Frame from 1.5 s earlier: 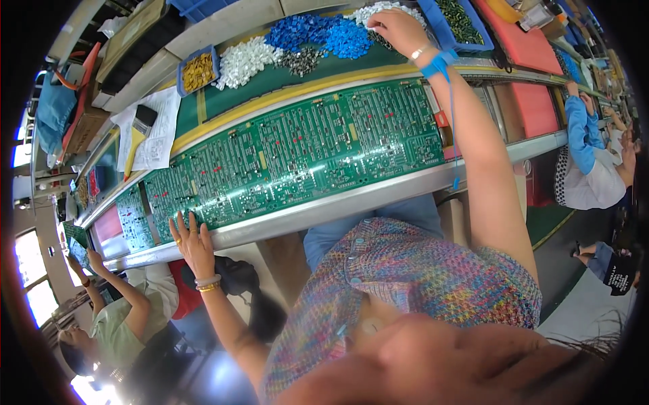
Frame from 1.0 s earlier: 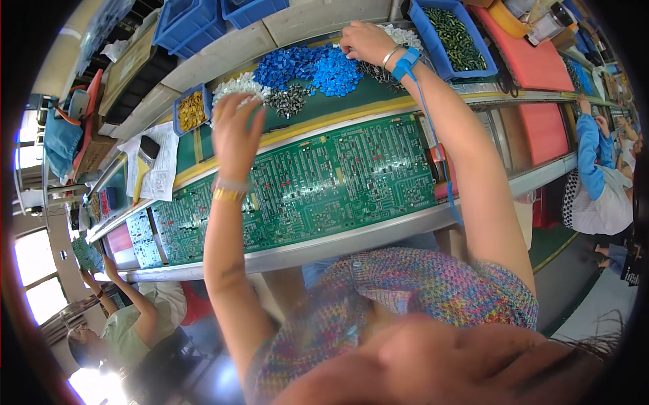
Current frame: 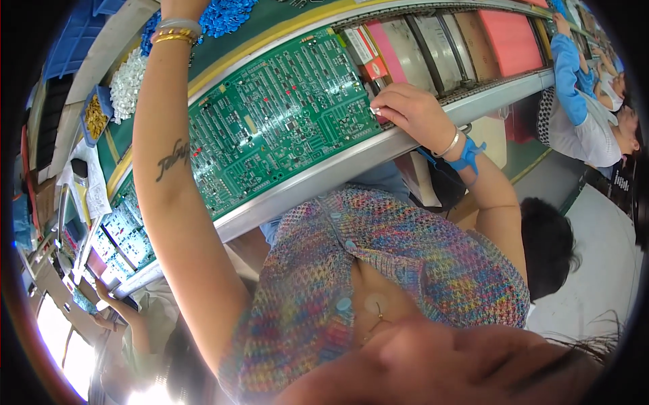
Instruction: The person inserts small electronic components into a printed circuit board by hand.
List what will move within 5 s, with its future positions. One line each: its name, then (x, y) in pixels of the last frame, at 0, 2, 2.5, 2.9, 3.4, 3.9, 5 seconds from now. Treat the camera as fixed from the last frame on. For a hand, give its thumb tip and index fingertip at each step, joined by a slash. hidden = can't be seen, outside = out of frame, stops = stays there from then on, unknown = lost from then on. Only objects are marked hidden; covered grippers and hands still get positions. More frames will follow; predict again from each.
small white connector: (376, 111) (361, 116) stops
small white connector: hidden (265, 162) (257, 168) (250, 172) stops
small white connector: hidden hidden hidden (309, 112) (323, 138) (250, 176) (203, 198)
left hand: outside (266, 170)/(262, 160) (260, 167)/(257, 167) (218, 30)/(215, 30) outside (134, 93)/(134, 82) (162, 243)/(159, 241)
right hand: (382, 113)/(378, 105) outside (273, 38)/(278, 28) (306, 121)/(305, 110) (326, 143)/(318, 132) (253, 179)/(245, 173) (220, 216)/(214, 216)

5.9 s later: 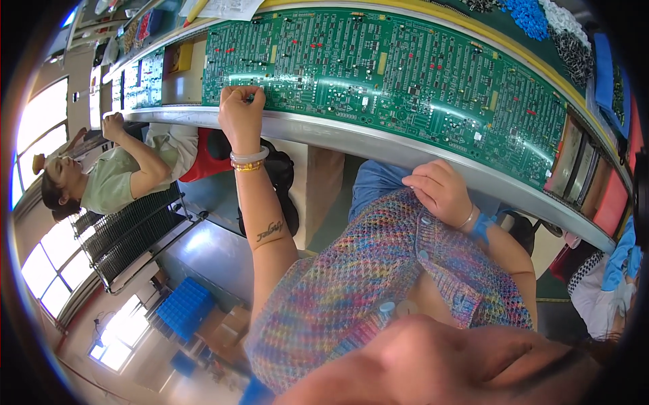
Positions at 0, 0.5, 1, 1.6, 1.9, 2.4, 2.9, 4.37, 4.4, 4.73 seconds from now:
small blue capacitor: hidden hidden hidden hidden (503, 69) (484, 96) (426, 98) hidden hidden hidden
left hand: (261, 91)/(257, 91) (375, 51)/(371, 39) (473, 6)/outside (488, 2)/outside (496, 65)/(498, 59) (473, 98)/(480, 92) (418, 105)/(421, 94) (435, 116)/(438, 110) stops
right hand: (418, 189)/(409, 181) (550, 86)/(549, 78) (491, 21)/(493, 21) (547, 170)/(551, 165) (533, 157)/(536, 154) (527, 157)/(530, 153) (506, 27)/(509, 28) (528, 101)/(529, 95) (529, 106)/(530, 100) (496, 139)/(500, 136)

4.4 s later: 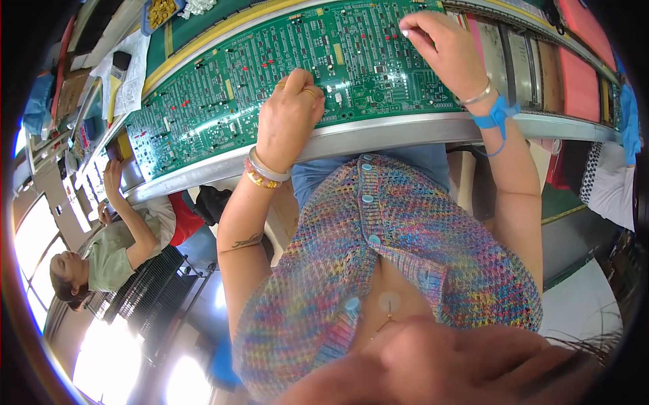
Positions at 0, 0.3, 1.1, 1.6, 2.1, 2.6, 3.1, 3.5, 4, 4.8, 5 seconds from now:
small blue capacitor: hidden hidden hidden hidden (192, 94) (215, 150) (190, 158) (176, 142) (178, 142) hidden hidden
left hand: (321, 100)/(321, 94) (320, 101)/(319, 94) (320, 99)/(318, 95) outside (192, 102)/(191, 93) (215, 157)/(212, 150) (190, 164)/(186, 161) (175, 145)/(172, 141) (177, 146)/(173, 140) (160, 15)/(165, 10) (169, 5)/(173, 4)
right hand: (410, 33)/(407, 26) (390, 86)/(391, 81) (375, 91)/(375, 85) (384, 106)/(379, 96) (258, 112)/(260, 107) (239, 116)/(242, 113) (239, 125)/(231, 121) (229, 169)/(209, 151) (237, 170)/(213, 150) outside outside

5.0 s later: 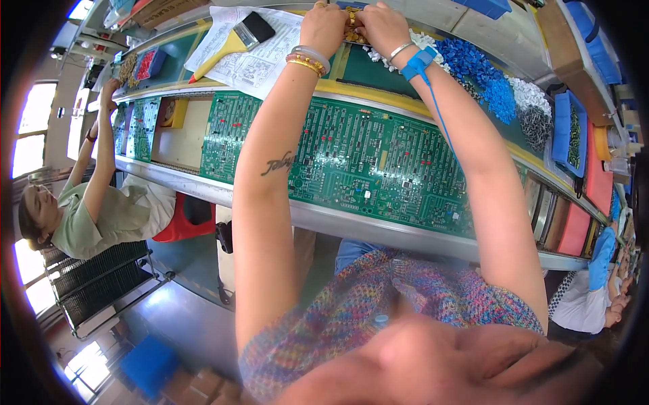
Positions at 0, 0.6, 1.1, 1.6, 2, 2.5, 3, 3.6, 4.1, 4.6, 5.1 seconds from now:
bunch of small yellow components: (350, 18) (343, 17) (285, 109) (243, 203) (246, 202) (248, 199) (258, 203) (260, 203) (263, 202) (263, 202) (287, 212)
left hand: (339, 20)/(340, 21) (341, 24)/(343, 30) (207, 166)/(215, 174) (237, 205)/(243, 199) (242, 207)/(247, 200) (247, 201)/(247, 195) (256, 208)/(257, 199) (259, 209)/(260, 201) (262, 208)/(261, 200) (262, 208)/(262, 202) (303, 228)/(300, 224)
right hand: (362, 22)/(364, 23) (371, 17)/(370, 14) (251, 131)/(252, 125) (233, 139)/(232, 138) (233, 139)/(232, 139) (239, 196)/(240, 190) (232, 158)/(232, 152) (231, 154)/(237, 147) (230, 153)/(238, 148) (232, 155)/(238, 149) (295, 234)/(296, 226)

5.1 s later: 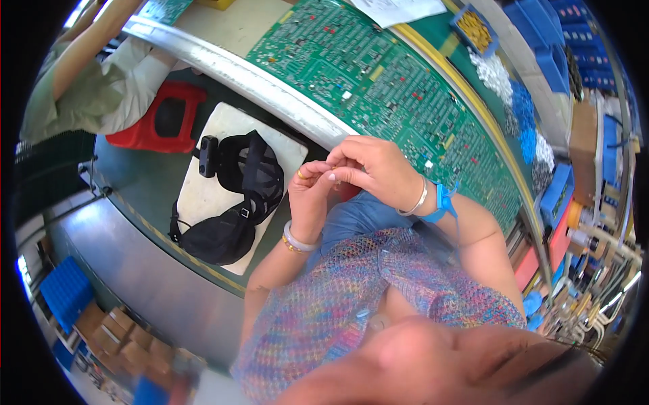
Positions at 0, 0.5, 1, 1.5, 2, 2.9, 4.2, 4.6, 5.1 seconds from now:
bunch of small yellow components: (317, 147) (341, 170) (364, 193) (367, 190) (366, 194) (359, 183) hidden hidden hidden
left hand: (332, 171)/(330, 166) (342, 190)/(345, 179) (357, 193)/(361, 185) (360, 193)/(362, 185) (359, 181)/(367, 163) (356, 182)/(358, 153) (465, 18)/(462, 14) (448, 125)/(453, 119) (416, 187)/(419, 182)
right hand: (336, 173)/(339, 165) (387, 107)/(388, 103) (382, 110)/(384, 106) (383, 112)/(381, 108) (387, 152)/(386, 146) (378, 164)/(380, 150) (445, 182)/(450, 186) (441, 180)/(445, 185) (441, 176)/(446, 181)

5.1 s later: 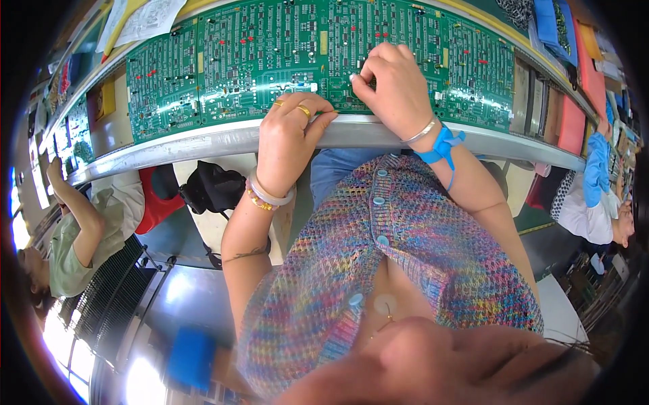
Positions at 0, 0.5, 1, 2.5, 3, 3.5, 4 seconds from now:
left hand: (331, 115)/(330, 109) (344, 102)/(340, 96) (338, 100)/(334, 96) outside outside (328, 85)/(329, 77) (383, 110)/(385, 102)
right hand: (364, 79)/(373, 80) (392, 105)/(396, 99) (387, 90)/(392, 84) outside outside outside (461, 101)/(466, 101)

